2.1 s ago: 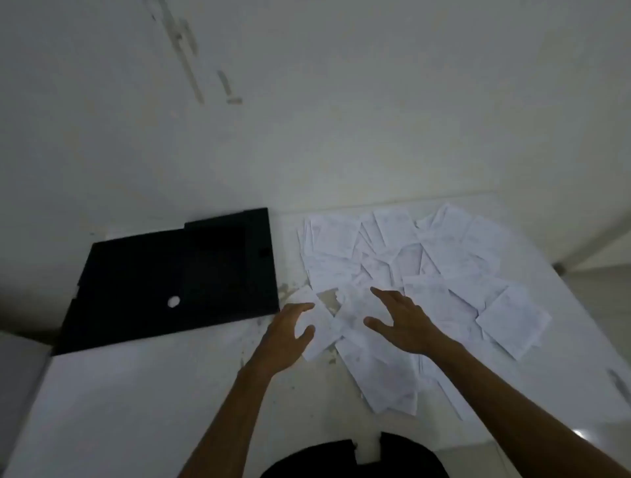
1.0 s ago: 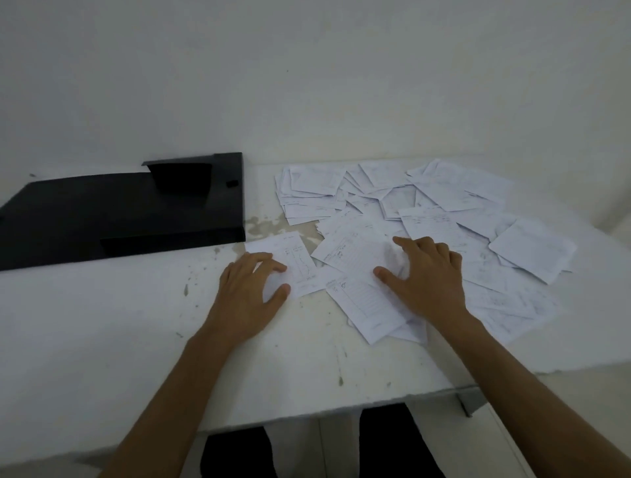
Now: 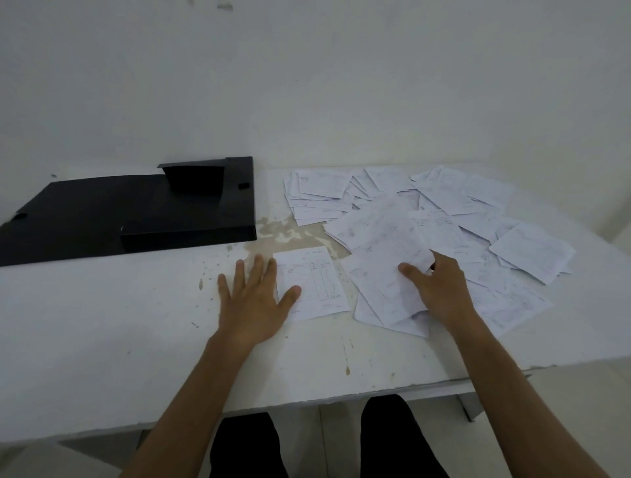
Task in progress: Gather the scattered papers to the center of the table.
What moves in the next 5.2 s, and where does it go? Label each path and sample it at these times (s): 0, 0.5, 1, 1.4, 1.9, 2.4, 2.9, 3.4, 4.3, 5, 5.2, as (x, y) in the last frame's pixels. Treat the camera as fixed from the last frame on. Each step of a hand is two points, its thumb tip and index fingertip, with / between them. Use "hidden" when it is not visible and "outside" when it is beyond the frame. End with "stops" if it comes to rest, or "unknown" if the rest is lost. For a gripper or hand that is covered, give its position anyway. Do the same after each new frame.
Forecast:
stack of white paper receipts: (311, 283) (312, 268) (309, 243) (320, 250) (318, 247) (318, 239) stops
few long white receipts: (385, 258) (407, 251) (395, 224) (328, 237) hidden hidden hidden hidden hidden hidden hidden
small bundle of printed receipts: (532, 251) (532, 251) (532, 251) (532, 251) (532, 251) (532, 251) (532, 251) (532, 251) (462, 241) (467, 246) (469, 239)
left hand: (294, 284)/(269, 253) (291, 265)/(290, 239) (302, 249)/(304, 230) (312, 249)/(312, 232) (318, 242)/(316, 232) (314, 238)/(309, 226) (316, 241)/(312, 228) stops
right hand: (401, 264)/(408, 261) (427, 248)/(422, 248) (413, 236)/(417, 224) (347, 246)/(349, 236) (351, 247)/(353, 228) (434, 258)/(448, 246) (409, 256)/(445, 232) (425, 239)/(450, 213) (440, 245)/(466, 241) (474, 245)/(502, 246) (477, 244)/(500, 237)

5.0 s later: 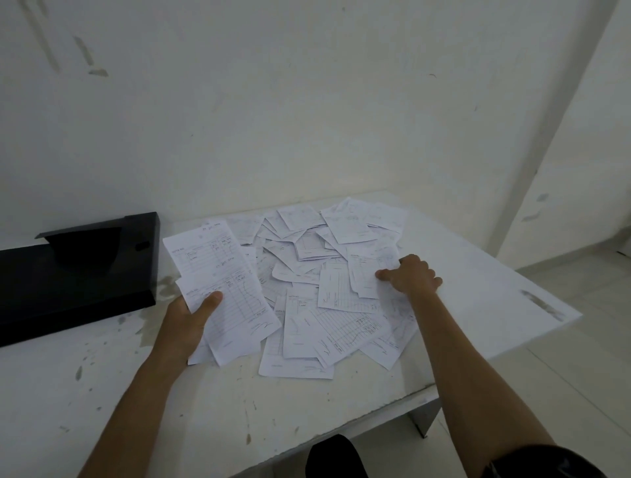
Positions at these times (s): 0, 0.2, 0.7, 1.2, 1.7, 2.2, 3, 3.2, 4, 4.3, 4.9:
stack of white paper receipts: (222, 293) (222, 292) (224, 288) (237, 281) (245, 291) (243, 287) (246, 288) (246, 288) (246, 289) (234, 286) (240, 290)
small bundle of printed receipts: (375, 271) (375, 265) (392, 247) (292, 260) (273, 263) hidden hidden hidden hidden hidden hidden
loose bunch of white receipts: hidden hidden hidden hidden hidden (344, 288) (353, 294) (348, 292) (351, 292) (353, 280) (331, 265)
left hand: (218, 292)/(216, 281) (219, 293)/(216, 281) (222, 287)/(221, 275) (230, 279)/(238, 273) (238, 286)/(237, 273) (237, 276)/(235, 266) (237, 282)/(232, 269) (237, 282)/(232, 269) (237, 282)/(234, 269) (227, 281)/(222, 267) (232, 282)/(229, 270)
right hand: (377, 271)/(402, 267) (378, 270)/(398, 259) (395, 251)/(397, 242) (309, 264)/(304, 250) (296, 257)/(284, 256) (334, 258)/(350, 253) (350, 294)/(381, 259) (349, 295)/(377, 272) (352, 288)/(358, 274) (356, 283)/(356, 269) (338, 264)/(353, 250)

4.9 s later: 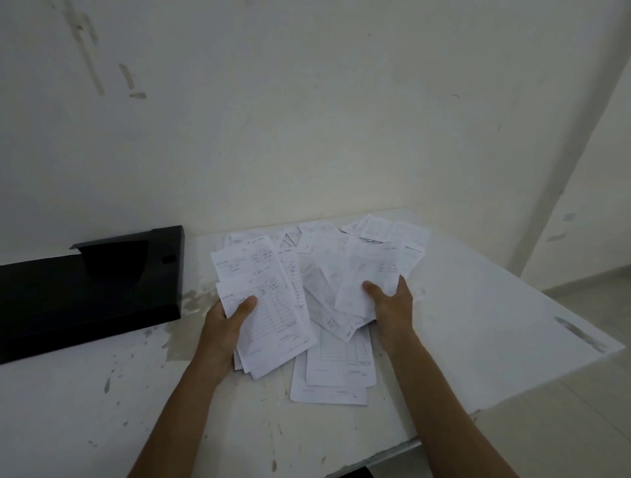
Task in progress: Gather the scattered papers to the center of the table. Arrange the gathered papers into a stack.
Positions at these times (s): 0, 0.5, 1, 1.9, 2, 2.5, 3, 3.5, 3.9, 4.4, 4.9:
stack of white paper receipts: (264, 307) (236, 305) (258, 306) (290, 298) (282, 287) (275, 285) (274, 286) (273, 285) (270, 284) (266, 281) (270, 277)
loose bunch of white receipts: (355, 284) (326, 283) (332, 277) hidden hidden hidden hidden hidden hidden hidden hidden
handful of white paper slips: hidden (388, 253) (388, 253) (388, 253) (388, 253) (388, 253) (373, 245) (388, 227) (407, 204) (407, 161) (333, 225)
white receipt sheet: hidden hidden hidden hidden hidden (380, 281) (380, 281) (380, 281) (389, 273) (413, 287) (413, 287)
left hand: (257, 299)/(254, 286) (227, 295)/(222, 284) (249, 296)/(247, 282) (280, 284)/(279, 277) (271, 275)/(268, 268) (266, 275)/(260, 266) (265, 275)/(257, 268) (265, 274)/(258, 266) (263, 275)/(256, 266) (259, 271)/(256, 265) (264, 266)/(260, 257)
right hand: (363, 283)/(377, 269) (342, 292)/(346, 275) (336, 286)/(338, 271) (324, 285)/(329, 270) (355, 272)/(365, 260) (365, 272)/(367, 270) (363, 258)/(388, 256) (383, 247)/(389, 240) (405, 225)/(410, 214) (411, 176)/(419, 165) (338, 246)/(341, 230)

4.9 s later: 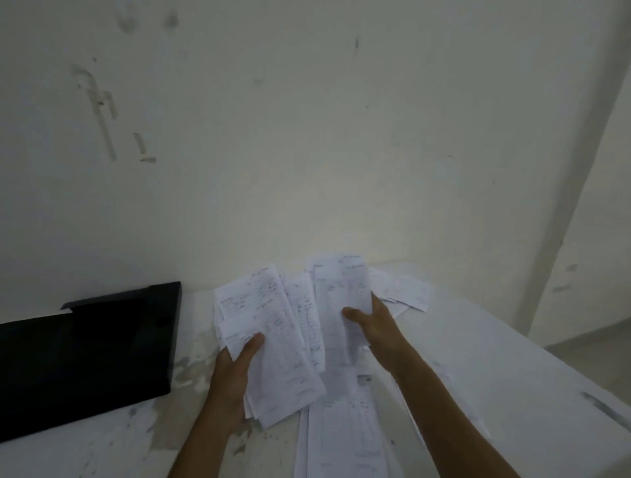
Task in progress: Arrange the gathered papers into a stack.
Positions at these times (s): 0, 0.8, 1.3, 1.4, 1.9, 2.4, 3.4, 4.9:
stack of white paper receipts: (270, 345) (301, 360) (262, 384) (246, 397) (218, 423) (215, 423) (212, 423) (293, 378)
white receipt sheet: (423, 354) (423, 354) (424, 391) (417, 390) (338, 425) (330, 416) (345, 408) hidden
overlapping white invoice forms: (343, 429) (343, 429) (343, 429) (343, 429) (343, 429) (328, 457) (336, 438) hidden
left hand: (264, 334)/(260, 322) (294, 351)/(292, 338) (255, 367)/(251, 353) (240, 378)/(237, 363) (209, 410)/(204, 392) (206, 411)/(203, 394) (205, 410)/(202, 392) (287, 361)/(265, 339)
right hand: (342, 309)/(345, 291) (330, 337)/(329, 325) (416, 395)/(442, 381) (409, 392)/(430, 381) (329, 417)/(366, 389) (321, 429)/(356, 395) (338, 408)/(347, 371) (298, 357)/(305, 330)

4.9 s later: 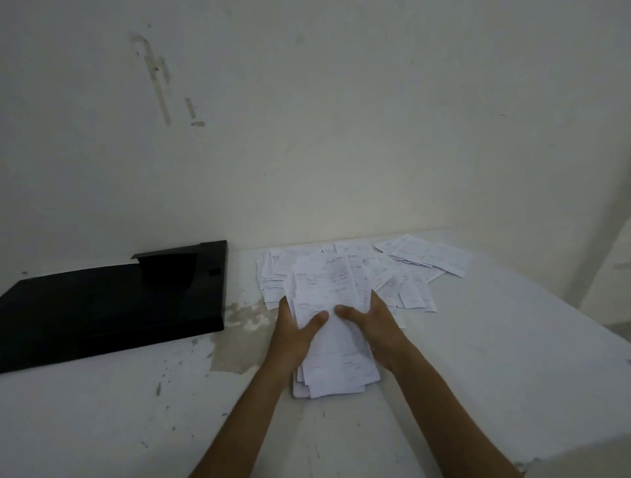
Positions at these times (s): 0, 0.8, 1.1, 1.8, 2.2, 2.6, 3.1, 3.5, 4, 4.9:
stack of white paper receipts: (330, 325) (362, 301) (363, 300) (370, 291) (340, 301) (328, 309) (322, 311) (318, 312) (354, 293) (377, 294)
fanned bunch of white receipts: (277, 271) (287, 271) (293, 266) (265, 261) (293, 291) hidden hidden hidden hidden hidden
uneven bunch of white receipts: hidden hidden hidden hidden hidden hidden hidden hidden (297, 289) (311, 284)
left hand: (326, 309)/(305, 290) (292, 272)/(259, 260) (282, 265)/(279, 270) (247, 262)/(246, 257) (299, 300)/(291, 286) (274, 281)/(308, 286) (306, 292)/(302, 281) (303, 294)/(295, 280) (291, 278)/(287, 273) (304, 287)/(278, 264)
right hand: (335, 306)/(342, 284) (368, 282)/(376, 268) (367, 282)/(376, 269) (378, 271)/(387, 261) (353, 279)/(358, 271) (343, 282)/(347, 267) (336, 282)/(354, 270) (332, 288)/(327, 286) (360, 281)/(370, 265) (384, 282)/(394, 271)

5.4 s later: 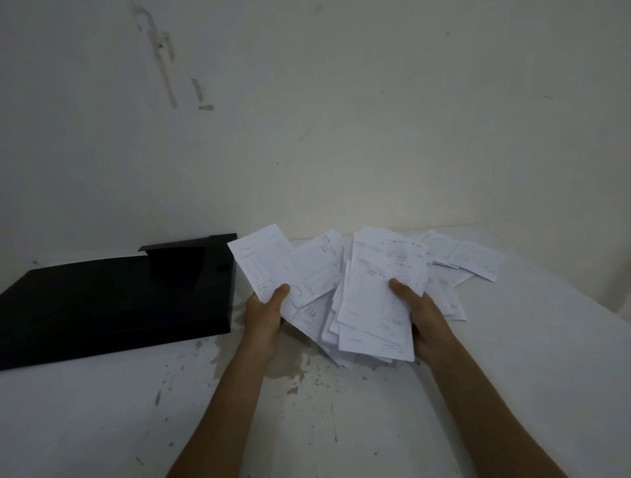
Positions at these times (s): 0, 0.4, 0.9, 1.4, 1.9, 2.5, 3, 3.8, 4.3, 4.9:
stack of white paper receipts: (380, 296) (368, 298) (385, 313) (353, 326) (380, 294) (337, 331) (300, 314) (299, 313) (302, 308) (321, 316)
uneven bunch of white receipts: (291, 276) (299, 282) (304, 301) (299, 270) (322, 273) hidden hidden hidden hidden hidden
bunch of small white forms: hidden hidden hidden hidden hidden (420, 290) (420, 290) (420, 278) (411, 277) (379, 278)
left hand: (289, 287)/(278, 274) (312, 300)/(304, 280) (299, 293)/(292, 281) (297, 282)/(302, 275) (320, 301)/(321, 284) (334, 308)/(332, 297) (292, 299)/(286, 293) (292, 299)/(286, 287) (297, 295)/(296, 285) (310, 296)/(311, 285)
right hand: (387, 285)/(382, 278) (378, 288)/(376, 280) (390, 295)/(383, 289) (358, 304)/(349, 297) (391, 284)/(385, 277) (341, 300)/(352, 279) (433, 277)/(444, 275) (432, 280)/(436, 277) (425, 282)/(426, 272) (375, 287)/(360, 285)

